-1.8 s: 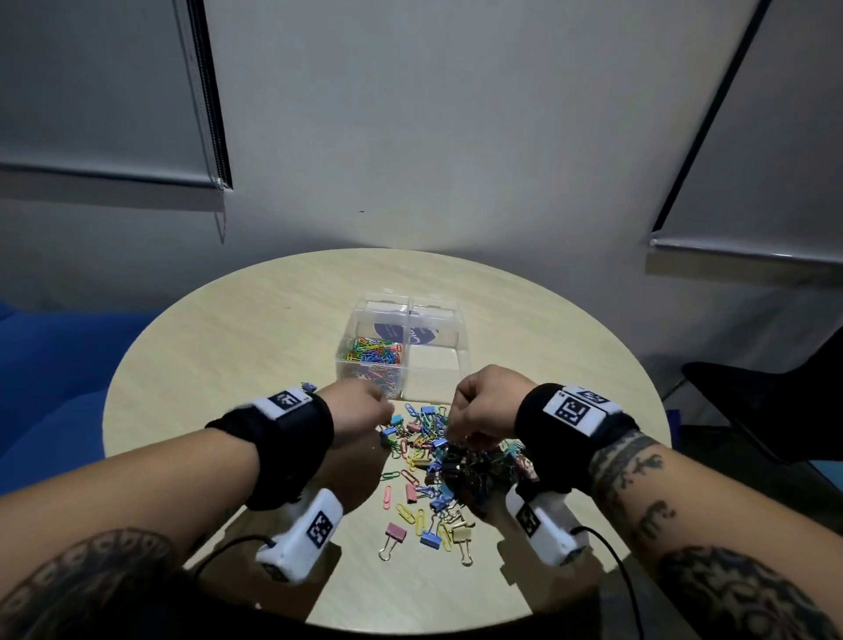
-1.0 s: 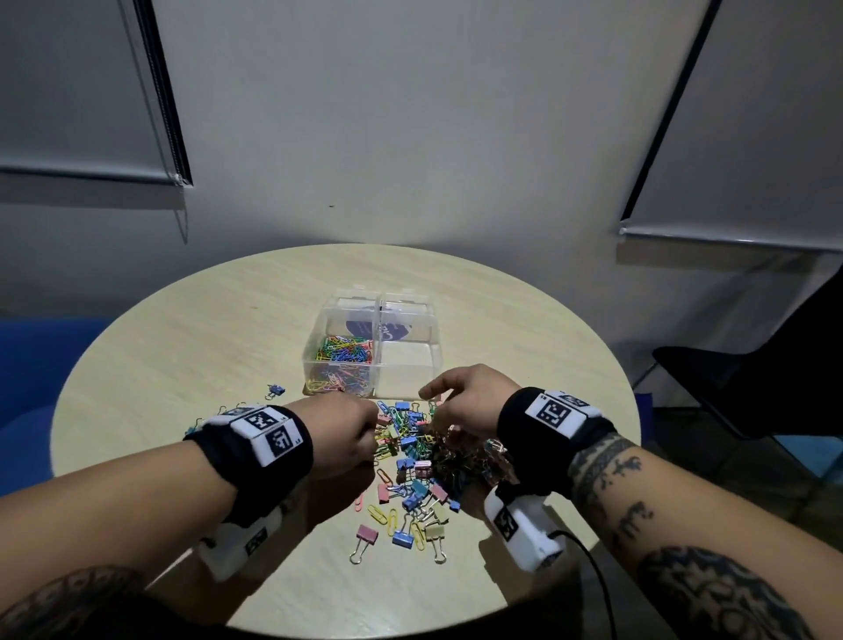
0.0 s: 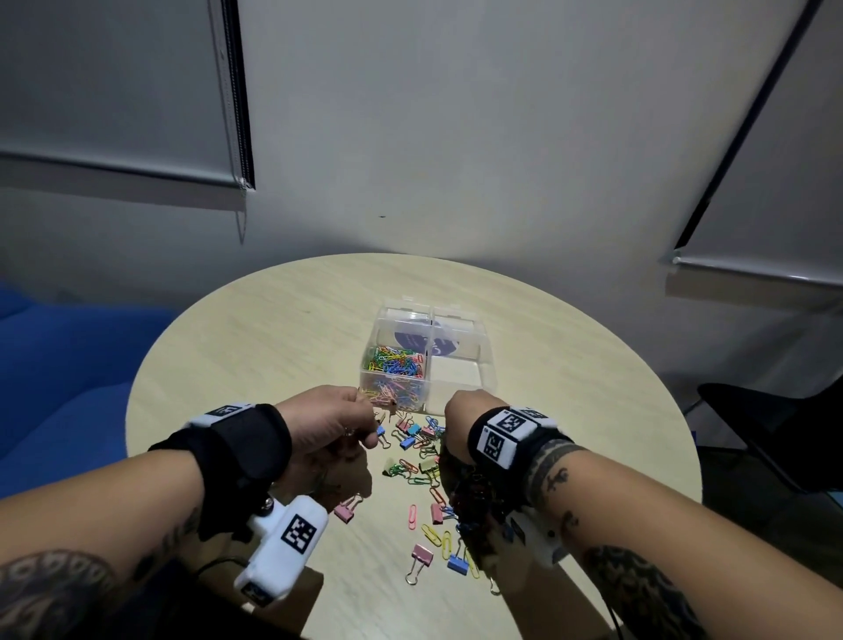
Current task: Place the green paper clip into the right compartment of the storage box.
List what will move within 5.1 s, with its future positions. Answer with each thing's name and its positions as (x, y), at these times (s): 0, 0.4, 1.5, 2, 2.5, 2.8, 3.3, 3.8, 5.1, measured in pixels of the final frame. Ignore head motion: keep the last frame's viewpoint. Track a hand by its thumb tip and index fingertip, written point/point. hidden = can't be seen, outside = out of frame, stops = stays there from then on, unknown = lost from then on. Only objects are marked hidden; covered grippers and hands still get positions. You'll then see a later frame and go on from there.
left hand: (376, 429)/(369, 422) (373, 410)/(388, 420) (385, 267)/(409, 312) (397, 324)/(397, 343) (435, 480)/(434, 460) (419, 465)/(423, 459) (371, 461)/(376, 450) (350, 432)/(362, 435) (416, 467)/(413, 466)
right hand: (454, 439)/(458, 438) (457, 409)/(459, 420) (421, 323)/(420, 330) (461, 341)/(464, 352) (505, 484)/(503, 473) (498, 480)/(486, 474) (433, 460)/(426, 452) (433, 437)/(414, 432) (447, 462)/(436, 452)

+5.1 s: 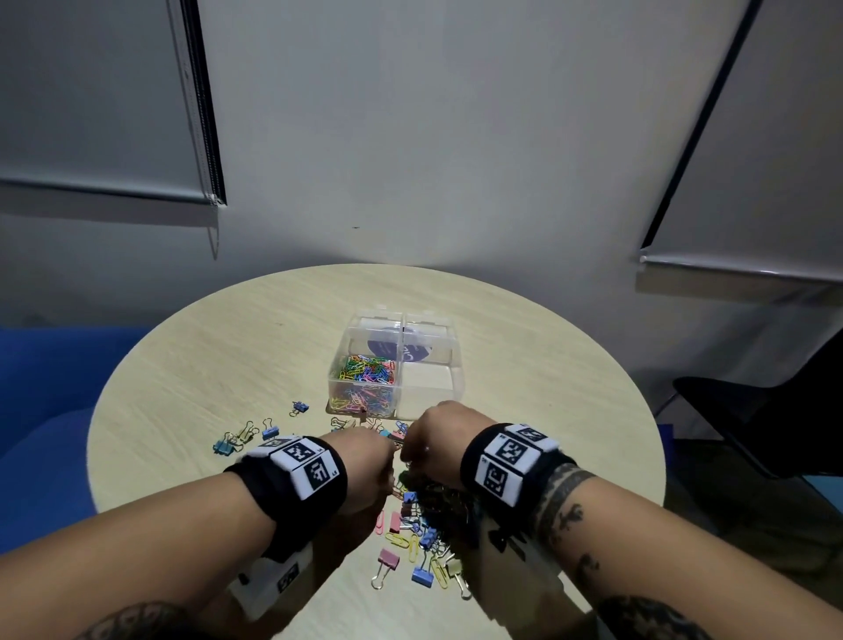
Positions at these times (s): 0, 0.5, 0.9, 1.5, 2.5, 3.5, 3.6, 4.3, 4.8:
left hand: (384, 472)/(382, 471) (376, 426)/(369, 437) (365, 434)/(375, 441) (349, 417)/(361, 436) (358, 314)/(368, 319) (364, 472)/(359, 466) (368, 464)/(363, 466) (339, 400)/(354, 406) (360, 433)/(353, 433)
right hand: (414, 465)/(404, 456) (399, 473)/(408, 468) (402, 453)/(408, 456) (422, 426)/(414, 409) (386, 320)/(375, 327) (400, 465)/(407, 455) (400, 465)/(410, 454) (419, 414)/(416, 415) (422, 425)/(417, 428)

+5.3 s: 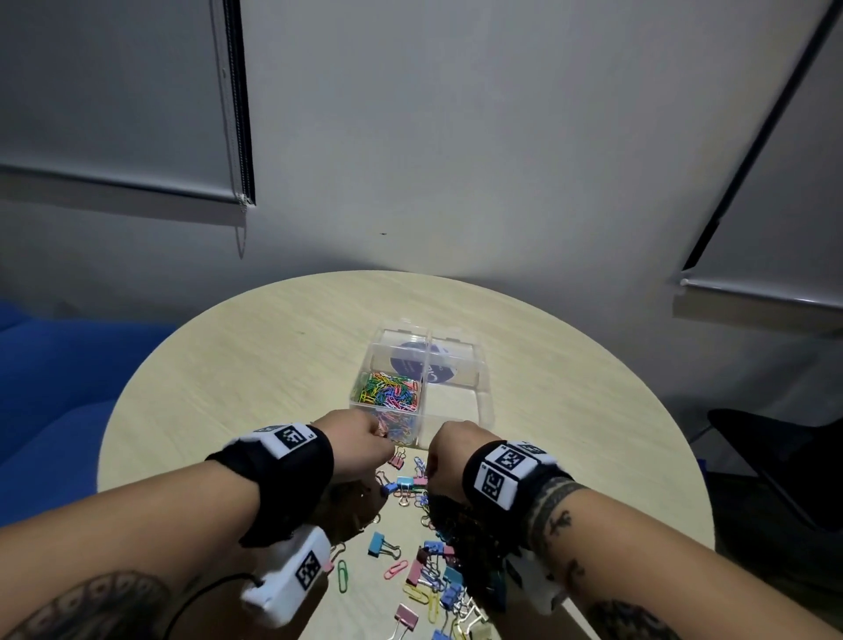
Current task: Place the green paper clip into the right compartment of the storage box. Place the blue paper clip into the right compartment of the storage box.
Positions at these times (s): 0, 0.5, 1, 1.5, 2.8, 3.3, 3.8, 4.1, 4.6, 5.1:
gold paper clip: hidden hidden (424, 449) (519, 440) hidden hidden hidden hidden hidden hidden
left hand: (386, 442)/(370, 451) (394, 456)/(407, 474) (389, 449)/(399, 471) (415, 514)/(415, 500) (380, 335)/(394, 342) (404, 376)/(400, 387) (422, 457)/(421, 458) (426, 456)/(412, 454) (426, 474)/(417, 468) (364, 446)/(380, 459)
right hand: (434, 487)/(441, 481) (423, 514)/(444, 496) (434, 453)/(447, 466) (515, 440)/(519, 436) (410, 334)/(407, 334) (447, 373)/(445, 383) (511, 476)/(507, 478) (563, 470)/(546, 463) (493, 515)/(489, 500) (446, 477)/(442, 473)

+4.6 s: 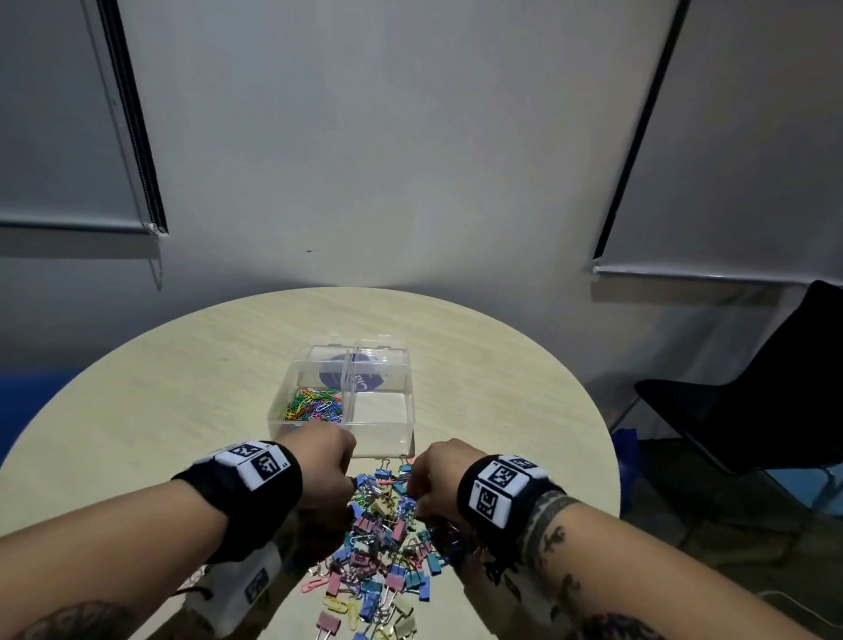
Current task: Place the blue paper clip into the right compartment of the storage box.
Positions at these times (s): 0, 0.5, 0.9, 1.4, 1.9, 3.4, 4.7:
left hand: (348, 481)/(336, 477) (278, 464)/(295, 474) (249, 547)/(249, 554) (267, 596)/(275, 585) (273, 507)/(269, 526) (288, 467)/(283, 479) (283, 410)/(292, 411)
right hand: (417, 510)/(415, 497) (366, 481)/(364, 478) (287, 566)/(292, 556) (337, 521)/(338, 513) (339, 529)/(335, 516) (335, 523)/(349, 511) (350, 418)/(337, 417)

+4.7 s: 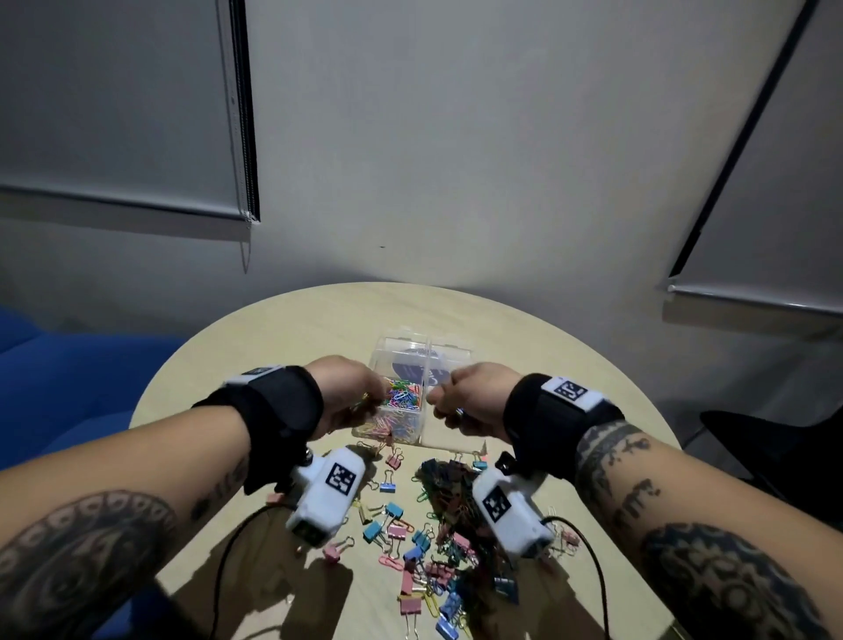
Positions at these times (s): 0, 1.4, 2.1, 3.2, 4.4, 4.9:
left hand: (380, 392)/(387, 395) (374, 478)/(370, 491) (395, 538)/(385, 553) (356, 488)/(360, 501) (365, 442)/(367, 424) (462, 444)/(479, 464)
right hand: (442, 407)/(431, 405) (468, 445)/(446, 444) (455, 487)/(443, 500) (462, 483)/(445, 486) (496, 453)/(505, 445) (486, 472)/(493, 468)

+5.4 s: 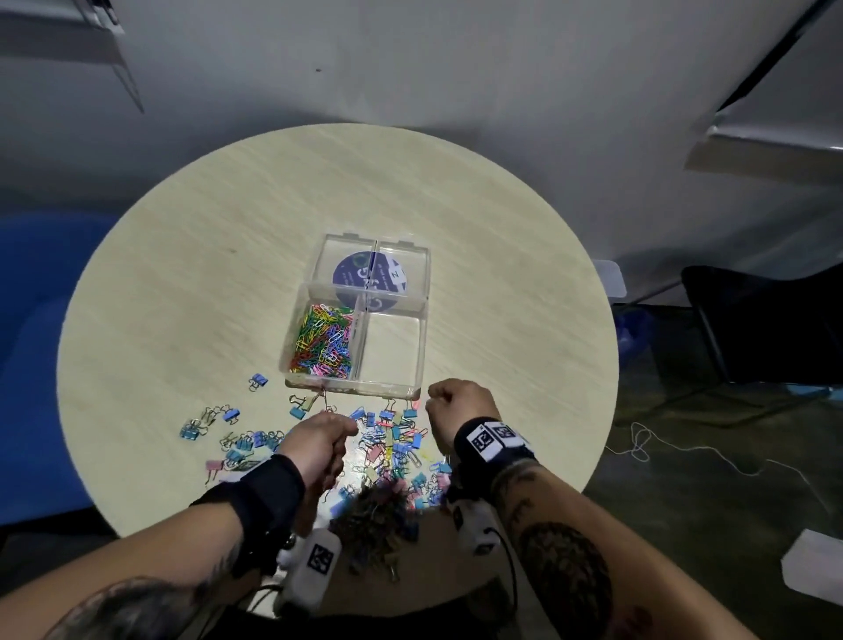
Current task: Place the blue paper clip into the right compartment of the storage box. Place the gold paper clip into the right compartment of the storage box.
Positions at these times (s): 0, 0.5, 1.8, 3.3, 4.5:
left hand: (341, 425)/(354, 432) (317, 425)/(327, 437) (359, 375)/(352, 373) (293, 384)/(305, 383) (293, 281)/(315, 298)
right hand: (431, 400)/(428, 394) (420, 417)/(415, 415) (462, 447)/(448, 437) (396, 415)/(390, 425) (338, 303)/(331, 303)

